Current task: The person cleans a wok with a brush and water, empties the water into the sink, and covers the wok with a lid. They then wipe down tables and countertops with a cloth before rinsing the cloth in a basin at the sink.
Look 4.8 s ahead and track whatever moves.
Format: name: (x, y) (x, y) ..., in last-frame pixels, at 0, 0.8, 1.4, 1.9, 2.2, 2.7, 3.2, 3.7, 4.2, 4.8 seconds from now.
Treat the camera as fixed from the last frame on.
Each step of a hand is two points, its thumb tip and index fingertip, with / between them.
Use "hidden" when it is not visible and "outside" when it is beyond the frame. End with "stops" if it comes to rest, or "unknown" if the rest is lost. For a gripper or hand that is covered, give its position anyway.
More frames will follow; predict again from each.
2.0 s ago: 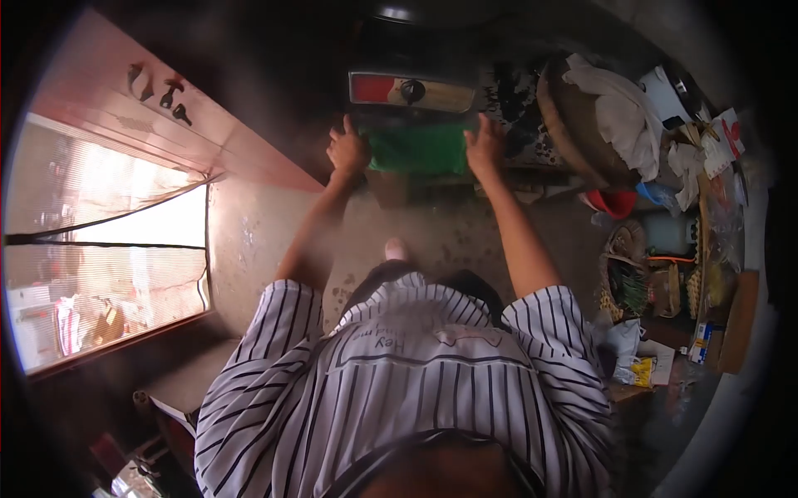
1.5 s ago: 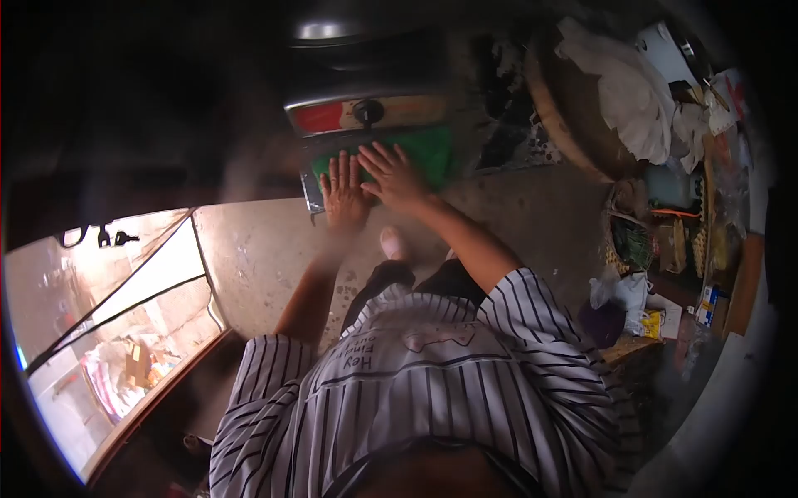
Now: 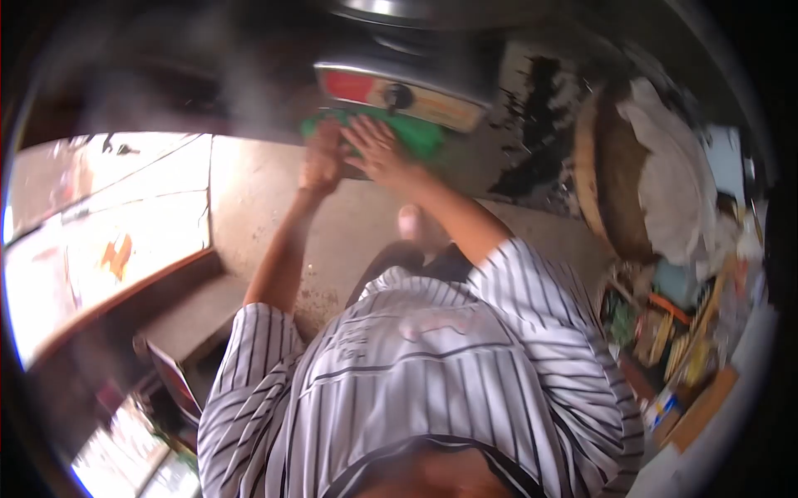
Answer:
green cleaning cloth: (374, 137) (544, 154) (559, 72) (568, 46) (573, 43) (554, 114) (524, 138) stops
single-burner stove with red panel: (399, 95) (399, 95) (399, 95) (399, 95) (399, 95) (399, 95) (408, 97) (412, 98) (415, 97) (409, 98)
left hand: (347, 147)/(337, 122) (519, 164)/(516, 130) (540, 73)/(544, 42) (547, 38)/(537, 10) (553, 51)/(540, 23) (535, 144)/(522, 113) (316, 68)/(302, 71) (328, 69)/(324, 76) (323, 70)/(314, 75) (313, 183)/(312, 169)
right hand: (348, 161)/(347, 127) (530, 169)/(544, 144) (550, 67)/(561, 51) (540, 23)/(550, 12) (538, 28)/(539, 12) (532, 120)/(520, 100) (503, 62)/(505, 55) (498, 72)/(504, 56) (494, 57)/(493, 45) (488, 151)/(504, 125)

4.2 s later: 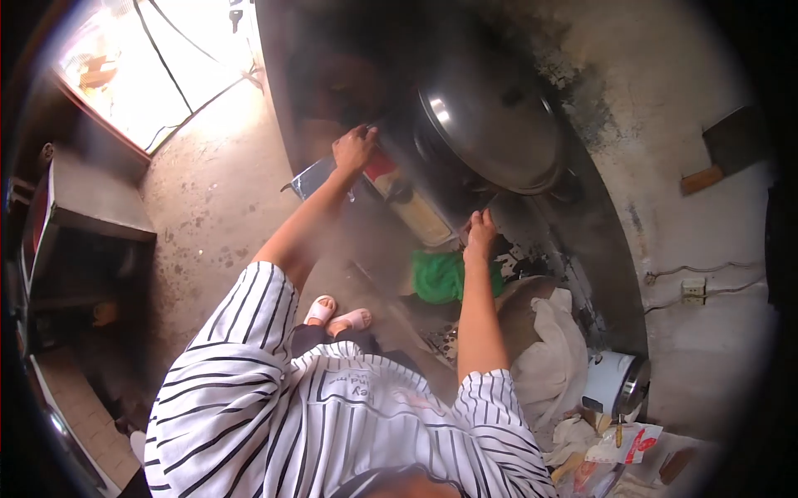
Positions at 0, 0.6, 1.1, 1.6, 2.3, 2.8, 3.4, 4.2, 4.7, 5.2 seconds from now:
green cleaning cloth: (451, 276) (447, 276) (349, 206) (459, 322) (456, 467) (488, 464) (526, 389) (555, 351) stops
round steamer basket draped with white cloth: (539, 349) (539, 349) (539, 349) (539, 349) (521, 360) (509, 344) (479, 338) (517, 361) stops
narrow bound straw brush: hidden hidden hidden hidden hidden (572, 385) (572, 385) (571, 382) (566, 452) (567, 430)
left hand: (375, 127)/(364, 124) (287, 189)/(295, 179) (250, 243)/(244, 226) (446, 324)/(455, 312) (474, 395)/(464, 398) (452, 351)/(449, 343) (407, 309)/(406, 297) (404, 361)/(392, 339) (585, 444)/(592, 431) (555, 443)/(558, 433)
right hand: (476, 212)/(481, 205) (419, 270)/(443, 261) (323, 218)/(337, 198) (436, 346)/(439, 334) (467, 475)/(468, 466) (491, 477)/(494, 470) (530, 395)/(547, 392) (570, 392)/(577, 390) (540, 463)/(545, 462) (583, 451)/(586, 458)

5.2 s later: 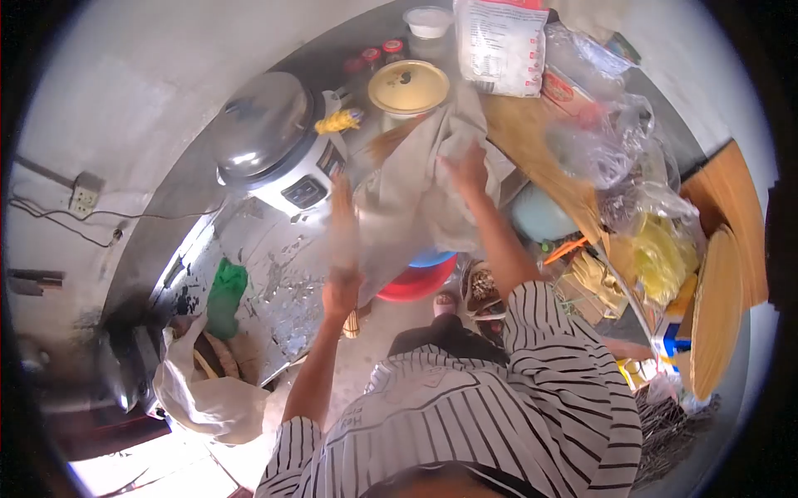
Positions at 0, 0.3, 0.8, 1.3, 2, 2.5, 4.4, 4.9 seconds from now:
large beige cloth: (424, 187) (432, 181) (521, 190) (561, 167) (669, 264) hidden outside outside
left hand: (359, 274)/(340, 269) (360, 241)/(331, 231) (448, 147)/(439, 145) (508, 124)/(516, 116) (524, 331)/(575, 317) unknown
right hand: (443, 157)/(474, 137) (506, 128)/(499, 126) (610, 169)/(600, 155) (627, 253)/(620, 237) (711, 309)/(713, 270) unknown

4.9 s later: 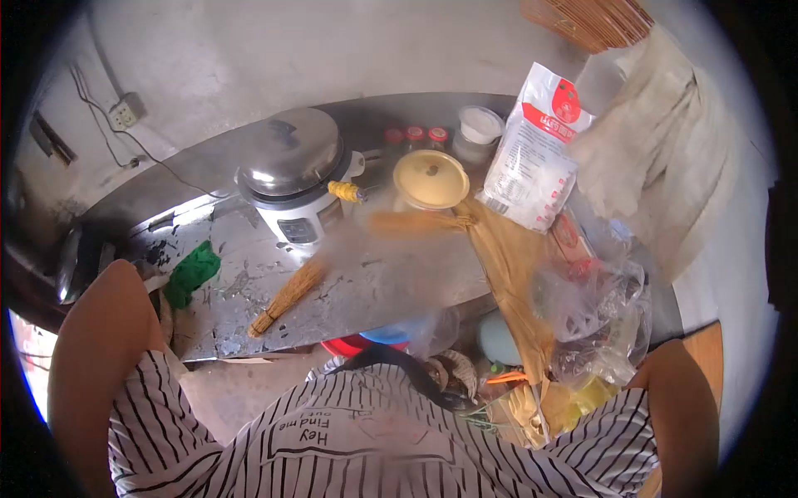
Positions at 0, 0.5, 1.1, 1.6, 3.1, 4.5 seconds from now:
green cleaning cloth: (192, 274) (192, 274) (192, 274) (192, 274) (192, 274) (179, 244)
narrow bound straw brush: (288, 296) (288, 296) (329, 288) (479, 370) hidden hidden
fan-shaped straw hand broom: (418, 224) (418, 223) (432, 278) (508, 394) hidden hidden

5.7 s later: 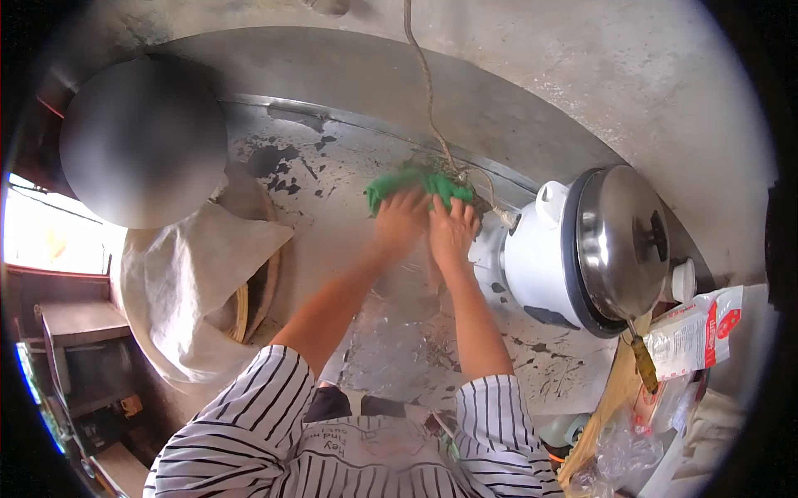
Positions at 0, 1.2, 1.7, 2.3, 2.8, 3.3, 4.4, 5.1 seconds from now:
green cleaning cloth: (418, 190) (415, 215) (351, 293) (346, 383) (415, 372) (571, 389) (463, 398) (591, 355)
left hand: (422, 217)/(426, 194) (421, 236)/(425, 206) (334, 309)/(328, 279) (313, 394)/(305, 366) (439, 366)/(435, 340) (580, 399)/(592, 379) (453, 413)/(454, 391) (588, 358)/(600, 339)
right hand: (435, 215)/(439, 196) (443, 233)/(454, 211) (356, 300)/(357, 277) (329, 383)/(324, 367) (441, 379)/(447, 363) (574, 407)/(585, 397) (470, 408)/(469, 393) (597, 349)/(606, 344)

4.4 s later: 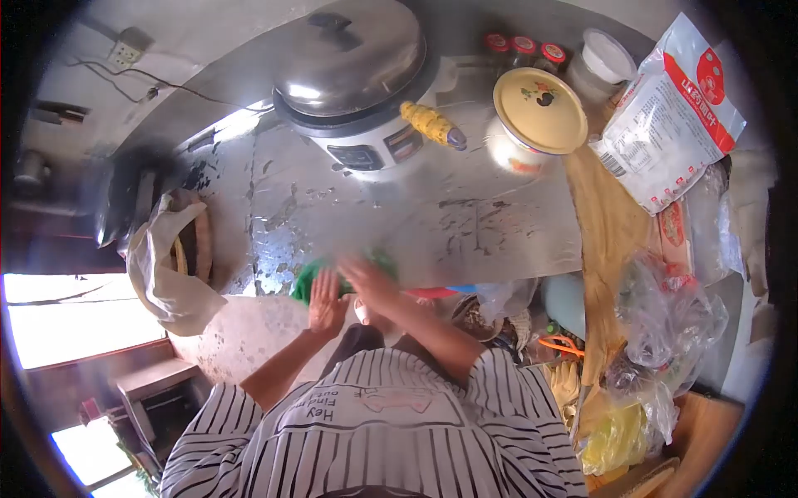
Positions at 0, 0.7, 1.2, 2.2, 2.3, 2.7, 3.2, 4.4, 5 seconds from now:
green cleaning cloth: (343, 276) (501, 189) (337, 234) (292, 118) (292, 113) (276, 156) (315, 264) (409, 265) (494, 189)
left hand: (347, 297)/(334, 272) (504, 195)/(509, 166) (334, 252)/(325, 225) (290, 125)/(291, 107) (292, 120)/(292, 103) (266, 172)/(264, 152) (305, 291)/(302, 266) (396, 287)/(403, 260) (489, 202)/(497, 181)
right hand: (351, 285)/(337, 266) (508, 178)/(525, 170) (338, 237)/(339, 214) (299, 115)/(303, 101) (297, 107)/(299, 93) (285, 158)/(280, 144) (320, 279)/(309, 261) (420, 273)/(418, 254) (507, 200)/(511, 179)

